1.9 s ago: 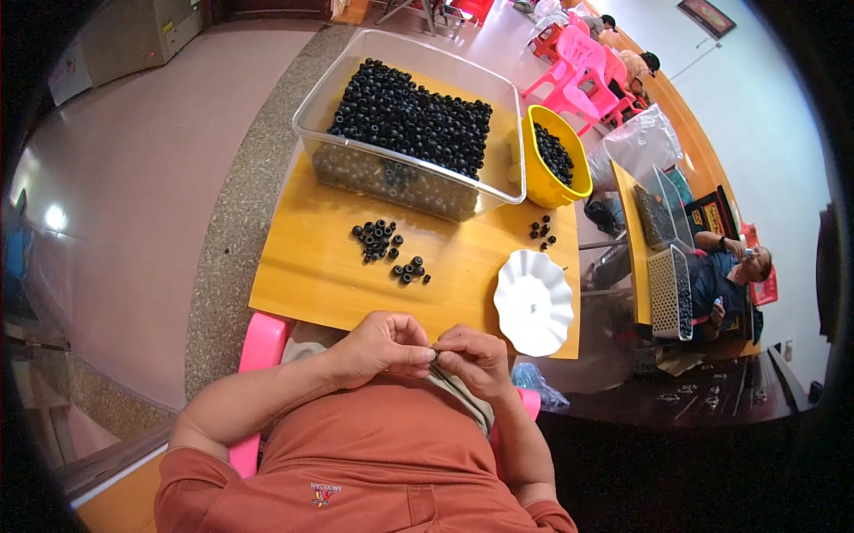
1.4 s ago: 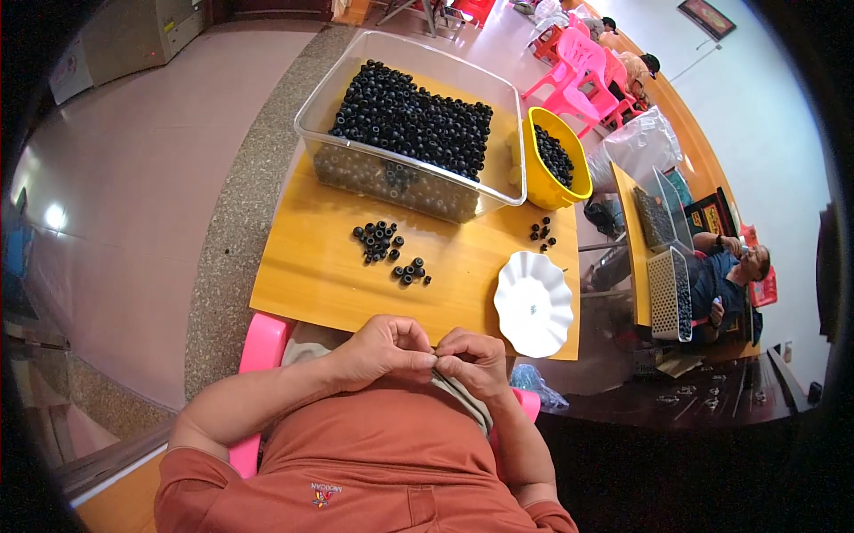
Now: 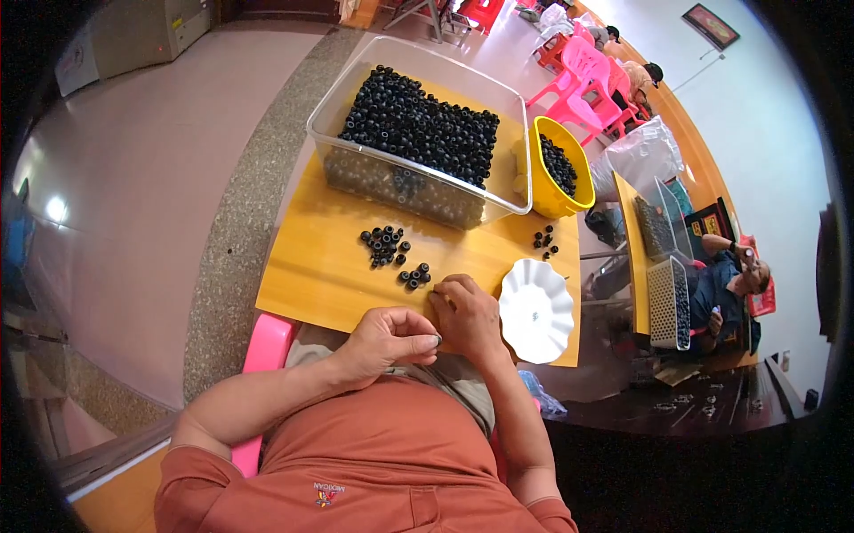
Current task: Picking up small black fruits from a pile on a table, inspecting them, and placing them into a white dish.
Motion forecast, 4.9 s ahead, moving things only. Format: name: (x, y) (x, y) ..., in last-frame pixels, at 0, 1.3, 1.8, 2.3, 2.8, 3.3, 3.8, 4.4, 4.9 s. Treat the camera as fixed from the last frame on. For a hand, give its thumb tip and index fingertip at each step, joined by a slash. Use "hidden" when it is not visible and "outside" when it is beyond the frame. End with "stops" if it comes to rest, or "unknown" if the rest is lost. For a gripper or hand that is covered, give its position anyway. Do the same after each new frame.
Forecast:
small black bead-like fruit: (439, 338) (433, 332) (433, 328) (432, 323) (430, 320) stops
left hand: (431, 339)/(433, 335) (426, 332)/(428, 328) (426, 330)/(425, 326) (422, 326)/(421, 322) (422, 325)/(421, 319) (419, 322)/(419, 316) (419, 323)/(419, 317) (419, 318)/(420, 311) (416, 319)/(411, 312)
right hand: (438, 297)/(441, 290) (449, 299)/(449, 294) (448, 306)/(448, 300) (439, 320)/(439, 318) (436, 319)/(437, 316) (433, 318)/(431, 314) (433, 316)/(432, 313) (420, 332)/(429, 307) (414, 332)/(424, 311)

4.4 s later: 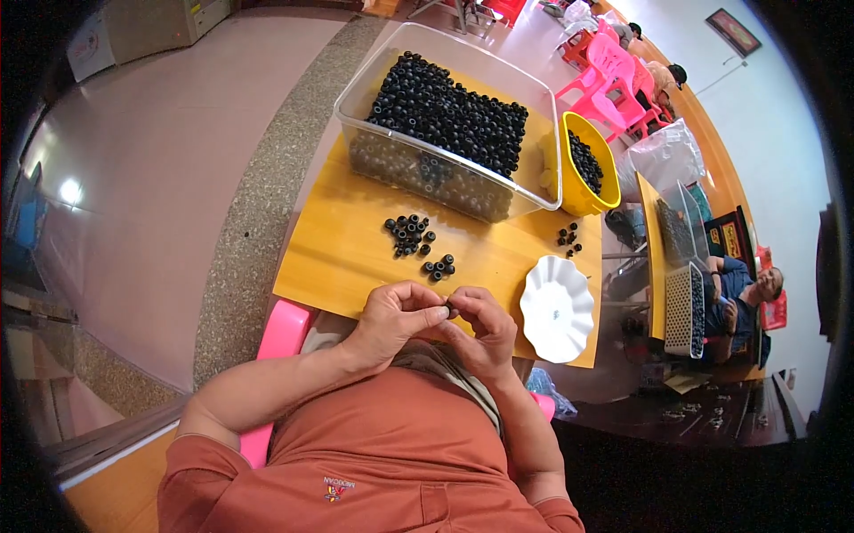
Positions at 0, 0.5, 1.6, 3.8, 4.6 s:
left hand: (441, 311)/(443, 304) (438, 311)/(434, 304) (440, 307)/(443, 301) (438, 316)/(439, 317) (449, 328)/(450, 325)
right hand: (441, 325)/(452, 300) (435, 325)/(447, 304) (446, 315)/(457, 296) (588, 224)/(587, 223) (456, 284)/(458, 271)

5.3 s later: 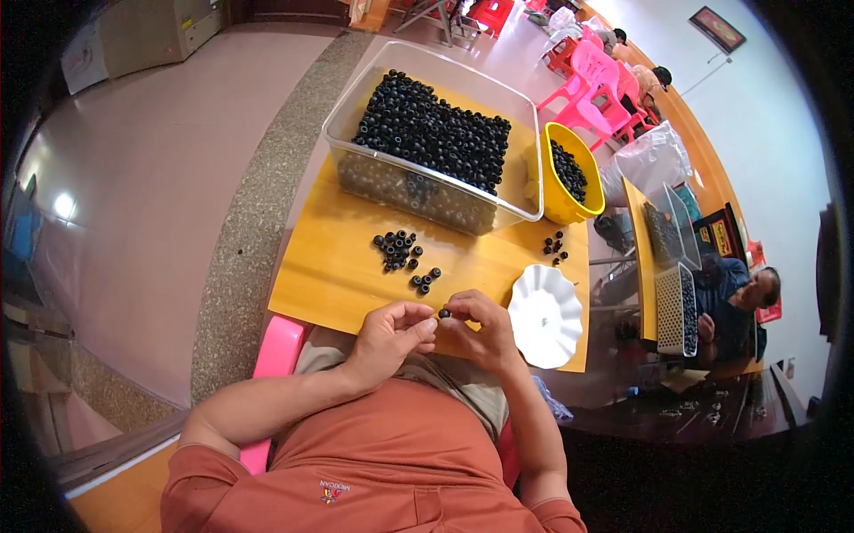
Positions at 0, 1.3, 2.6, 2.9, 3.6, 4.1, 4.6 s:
small black bead-like fruit: (444, 313) (442, 328) (439, 326) (440, 328) (442, 331) (443, 332) (495, 334)
left hand: (431, 323)/(435, 316) (432, 327)/(434, 322) (428, 325)/(428, 317) (430, 328)/(430, 320) (431, 332)/(432, 323) (432, 332)/(432, 323) (459, 329)/(457, 333)
right hand: (447, 322)/(451, 310) (447, 330)/(439, 320) (462, 333)/(467, 324) (551, 320)/(555, 312) (548, 323)/(547, 319) (545, 321)/(546, 316) (541, 327)/(544, 323)

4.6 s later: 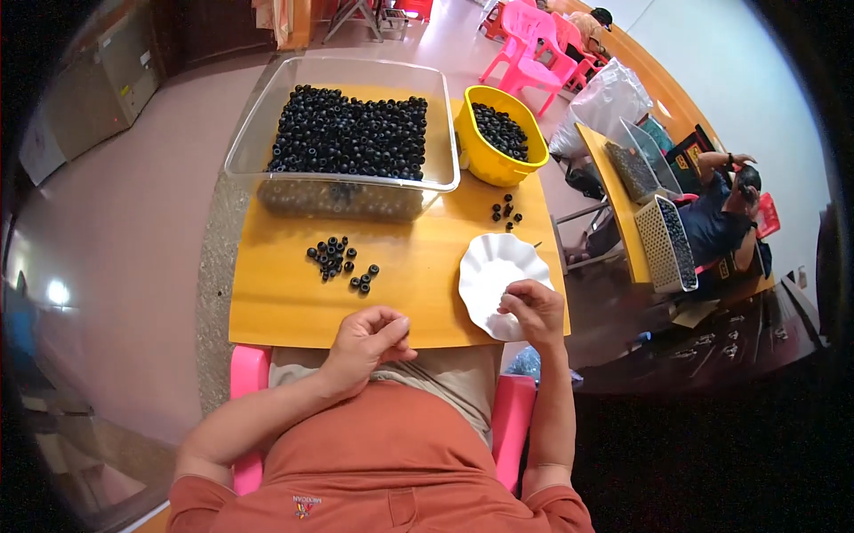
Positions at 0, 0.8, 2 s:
small black bead-like fruit: (433, 320) (508, 305) hidden
left hand: (405, 321)/(406, 326) (503, 309)/(503, 314) (494, 291)/(485, 290)

